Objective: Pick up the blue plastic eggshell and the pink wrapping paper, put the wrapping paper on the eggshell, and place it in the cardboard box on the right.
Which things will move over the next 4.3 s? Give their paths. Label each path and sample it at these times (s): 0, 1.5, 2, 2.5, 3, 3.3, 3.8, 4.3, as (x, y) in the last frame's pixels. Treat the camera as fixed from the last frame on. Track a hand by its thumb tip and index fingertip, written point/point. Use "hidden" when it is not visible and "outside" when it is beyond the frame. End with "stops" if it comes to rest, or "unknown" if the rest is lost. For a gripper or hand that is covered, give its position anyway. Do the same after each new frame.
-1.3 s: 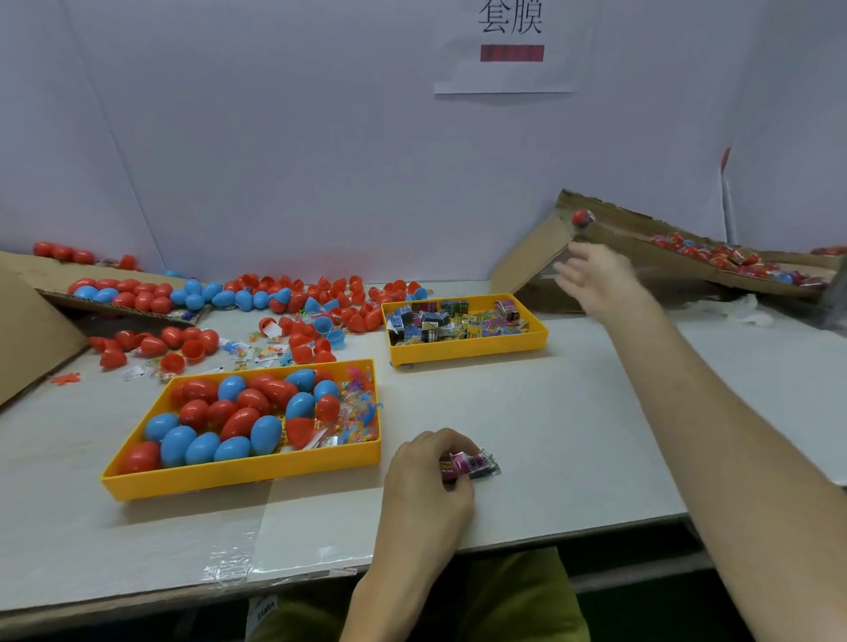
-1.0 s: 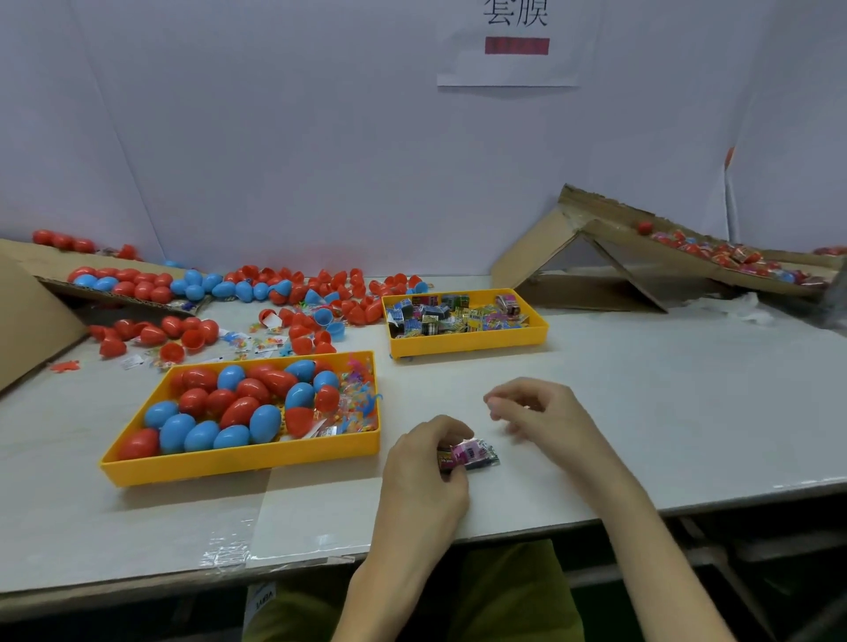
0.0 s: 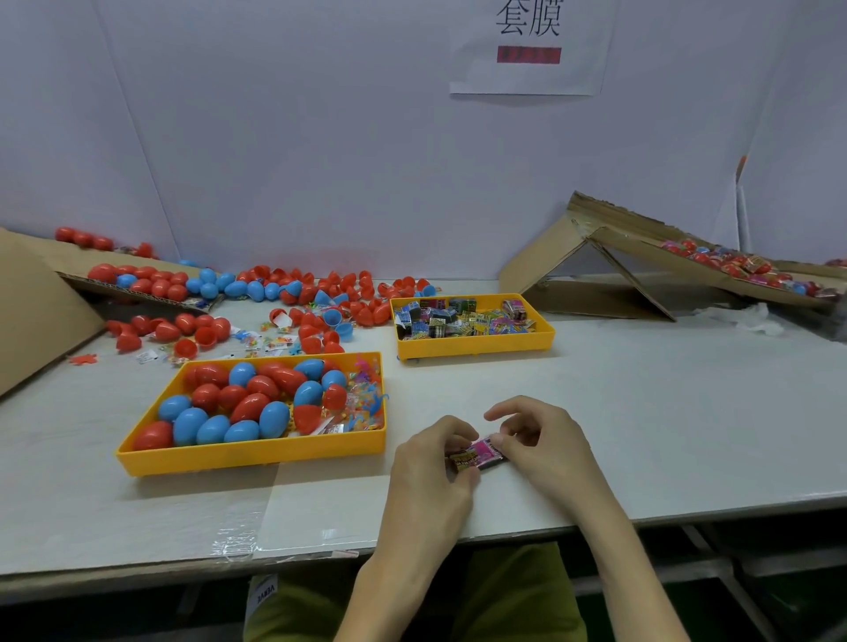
pink wrapper sleeve: (484, 451) (479, 426) (469, 438) (484, 429) (474, 411) (476, 411) (475, 402) (483, 398)
blue plastic egg: (308, 394) (308, 394) (308, 394) (308, 394) (308, 394) (314, 388) (364, 345) (435, 406)
left hand: (469, 466)/(482, 438) (473, 423)/(471, 431) (462, 431)/(457, 424) (459, 427)/(451, 408) (304, 377)/(312, 360) (323, 378)/(330, 357) (363, 339)/(371, 315) (436, 410)/(432, 385)
right hand: (492, 436)/(483, 421) (484, 428)/(482, 423) (480, 436)/(469, 437) (486, 429)/(480, 418) (495, 421)/(479, 389) (492, 422)/(478, 392) (495, 420)/(477, 395) (506, 419)/(489, 397)

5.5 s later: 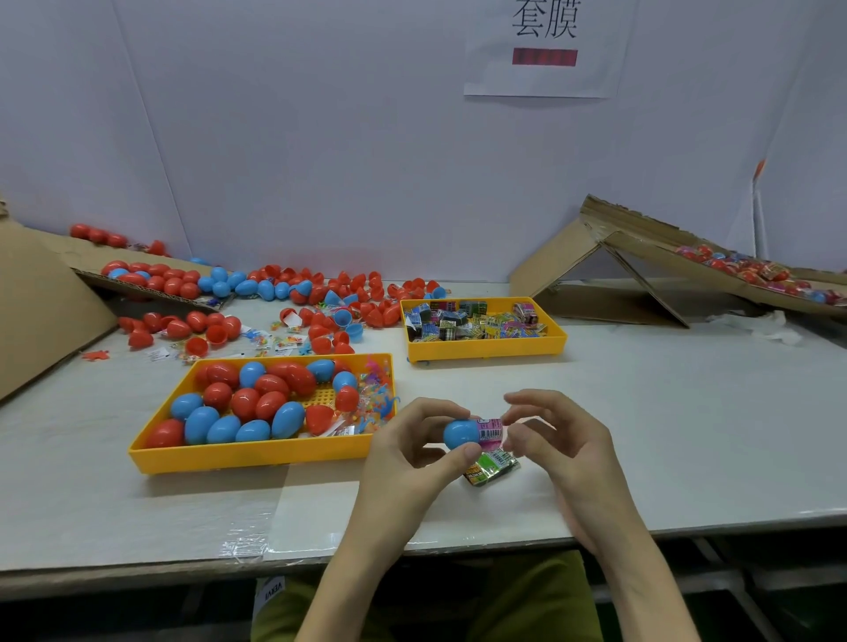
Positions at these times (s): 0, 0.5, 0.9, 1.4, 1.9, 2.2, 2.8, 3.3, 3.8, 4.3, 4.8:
pink wrapper sleeve: (490, 433) (494, 442) (492, 442) (492, 443) (491, 444) (493, 443) (493, 444) (491, 435) (488, 409) stops
blue plastic egg: (463, 434) (469, 439) (469, 442) (469, 443) (468, 443) (474, 440) (474, 444) (476, 441) (486, 422) stops
left hand: (481, 443)/(470, 416) (483, 449)/(479, 421) (487, 451)/(479, 424) (486, 453)/(481, 426) (489, 453)/(482, 428) (479, 440)/(487, 421) (485, 444)/(487, 423) (490, 441)/(483, 428) (490, 413)/(481, 412) (488, 429)/(480, 415) (487, 428)/(479, 416)
right hand: (507, 429)/(506, 404) (497, 438)/(498, 433) (496, 438)/(496, 433) (501, 436)/(498, 430) (500, 437)/(494, 431) (505, 434)/(499, 427) (505, 437)/(498, 431) (488, 440)/(509, 425) (480, 441)/(497, 412) (492, 442)/(494, 414) (496, 442)/(500, 410)

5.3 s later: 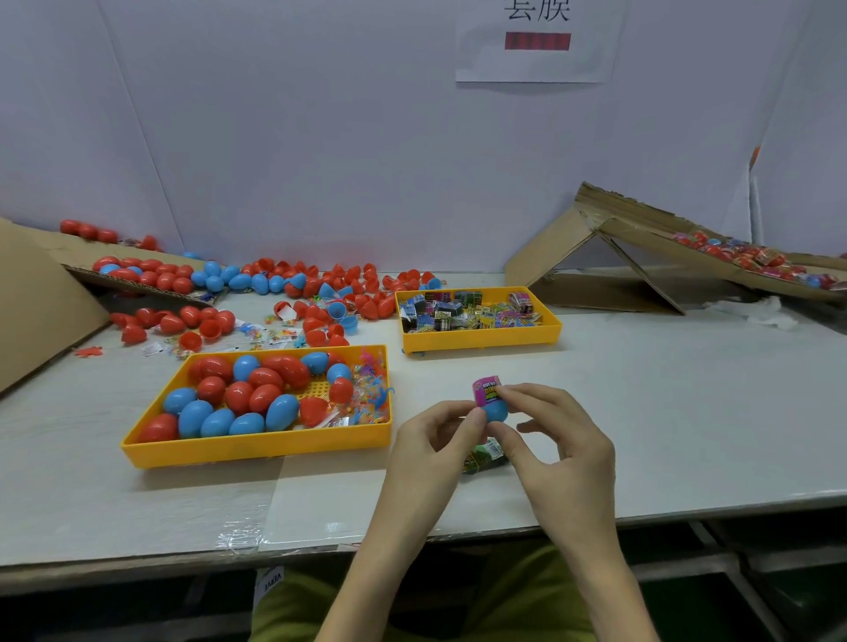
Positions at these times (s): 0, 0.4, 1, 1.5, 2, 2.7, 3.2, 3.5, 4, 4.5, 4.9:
pink wrapper sleeve: (487, 390) (479, 395) (479, 396) (478, 400) (478, 404) stops
blue plastic egg: (494, 406) (486, 412) (486, 412) (486, 414) (481, 415) (478, 417) (479, 417) (481, 419) (482, 419) (483, 418) (486, 408)
left hand: (482, 404)/(489, 400) (473, 398)/(494, 409) (467, 403)/(495, 414) (473, 399)/(501, 413) (483, 400)/(506, 423) (471, 409)/(477, 390) (466, 404)/(486, 386) (472, 405)/(488, 381) (470, 403)/(488, 381) (479, 408)/(486, 384) (467, 404)/(481, 381)
right hand: (491, 427)/(497, 383) (487, 434)/(491, 391) (490, 430)/(499, 385) (487, 432)/(495, 392) (487, 442)/(490, 407) (477, 441)/(483, 398) (484, 440)/(485, 401) (486, 440)/(489, 402) (487, 440)/(492, 404) (493, 436)/(492, 402) (513, 413)/(503, 387)

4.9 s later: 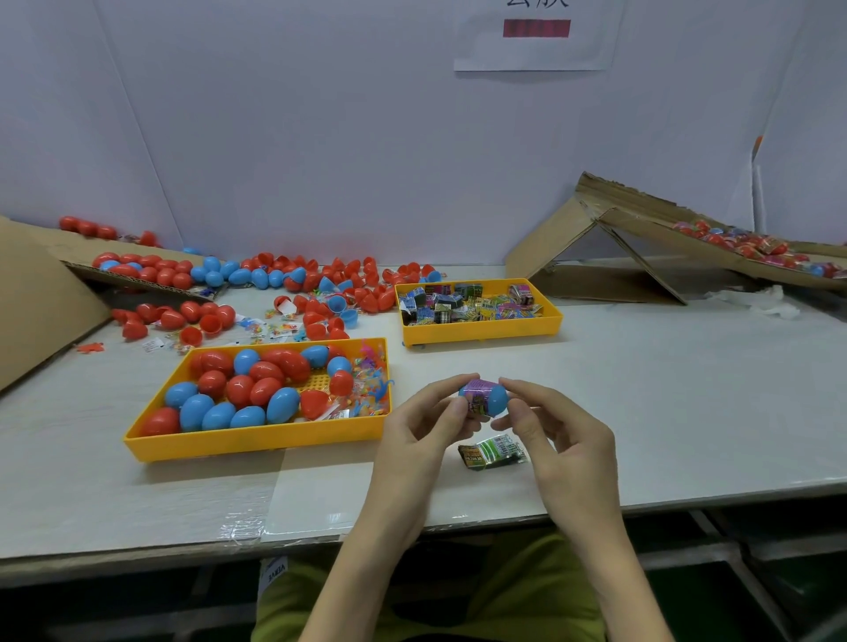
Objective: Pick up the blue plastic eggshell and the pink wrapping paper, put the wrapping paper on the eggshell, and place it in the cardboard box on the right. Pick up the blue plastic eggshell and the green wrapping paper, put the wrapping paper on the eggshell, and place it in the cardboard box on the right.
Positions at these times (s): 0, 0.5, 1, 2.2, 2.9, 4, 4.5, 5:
pink wrapper sleeve: (478, 398) (489, 405) (488, 407) (485, 413) (547, 373) hidden hidden hidden
blue plastic egg: (486, 398) (488, 405) (488, 407) (488, 415) (547, 367) hidden hidden hidden
left hand: (466, 395)/(480, 372) (476, 403)/(480, 390) (474, 397)/(480, 398) (471, 393)/(478, 417) (495, 455)/(514, 433) (484, 456)/(501, 408) (481, 453)/(493, 413) (483, 454)/(496, 419)
right hand: (512, 403)/(503, 377) (499, 419)/(499, 385) (502, 418)/(497, 386) (488, 437)/(496, 389) (563, 376)/(547, 360) (506, 393)/(493, 393) (491, 437)/(484, 414) (503, 425)/(499, 414)

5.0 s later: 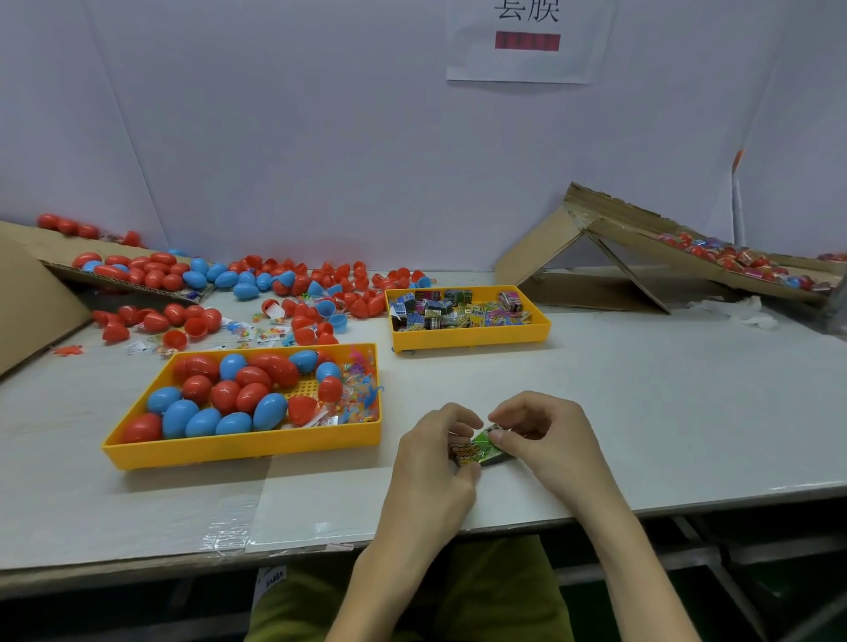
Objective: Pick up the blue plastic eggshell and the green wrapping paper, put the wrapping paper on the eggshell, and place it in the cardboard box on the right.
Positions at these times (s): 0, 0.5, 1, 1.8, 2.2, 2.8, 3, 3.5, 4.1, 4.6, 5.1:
green wrapper sleeve: (480, 446) (499, 437) (485, 421) (482, 436) (474, 438) (484, 439) (488, 438) (489, 432) (498, 426) stops
blue plastic egg: (270, 412) (270, 412) (270, 412) (270, 412) (270, 412) (270, 412) (270, 412) (270, 412) (270, 412) (281, 388) (424, 375)
left hand: (473, 462)/(485, 427) (489, 433)/(496, 434) (478, 428)/(482, 434) (473, 429)/(468, 436) (459, 425)/(465, 419) (467, 425)/(477, 426) (472, 425)/(480, 427) (475, 427)/(479, 431) (282, 391)/(286, 367) (296, 398)/(288, 363) (436, 397)/(415, 359)
right hand: (492, 433)/(488, 422) (495, 435)/(501, 401) (489, 428)/(493, 430) (494, 441)/(495, 438) (488, 427)/(473, 423) (490, 435)/(489, 443) (497, 432)/(488, 436) (493, 430)/(487, 421) (507, 429)/(495, 409) (507, 427)/(494, 410) (503, 430)/(504, 419)

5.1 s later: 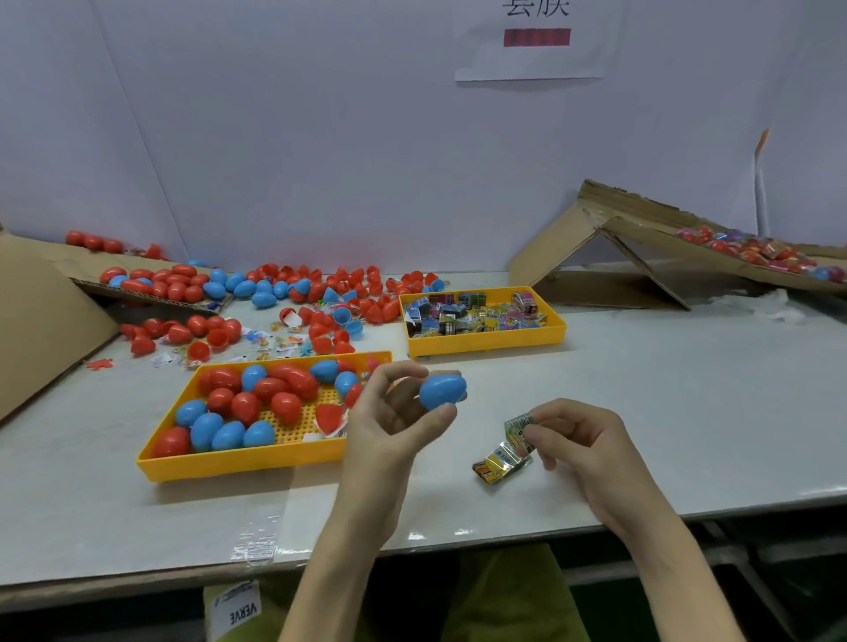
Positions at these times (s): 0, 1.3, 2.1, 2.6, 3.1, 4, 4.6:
green wrapper sleeve: (520, 433) (525, 420) (516, 437) (508, 430) (507, 439) (497, 422) (496, 424)
blue plastic egg: (442, 390) (490, 426) (493, 445) (486, 440) (487, 446) (485, 439) (481, 435)
left hand: (454, 410)/(432, 372) (492, 426)/(487, 398) (507, 449)/(504, 420) (502, 450)/(496, 420) (508, 454)/(498, 424) (501, 442)/(483, 424) (494, 441)/(482, 413)
right hand: (521, 441)/(522, 428) (545, 422)/(526, 406) (529, 437)/(516, 427) (519, 450)/(520, 421) (518, 452)/(516, 429) (518, 438)/(536, 425) (505, 426)/(510, 427)

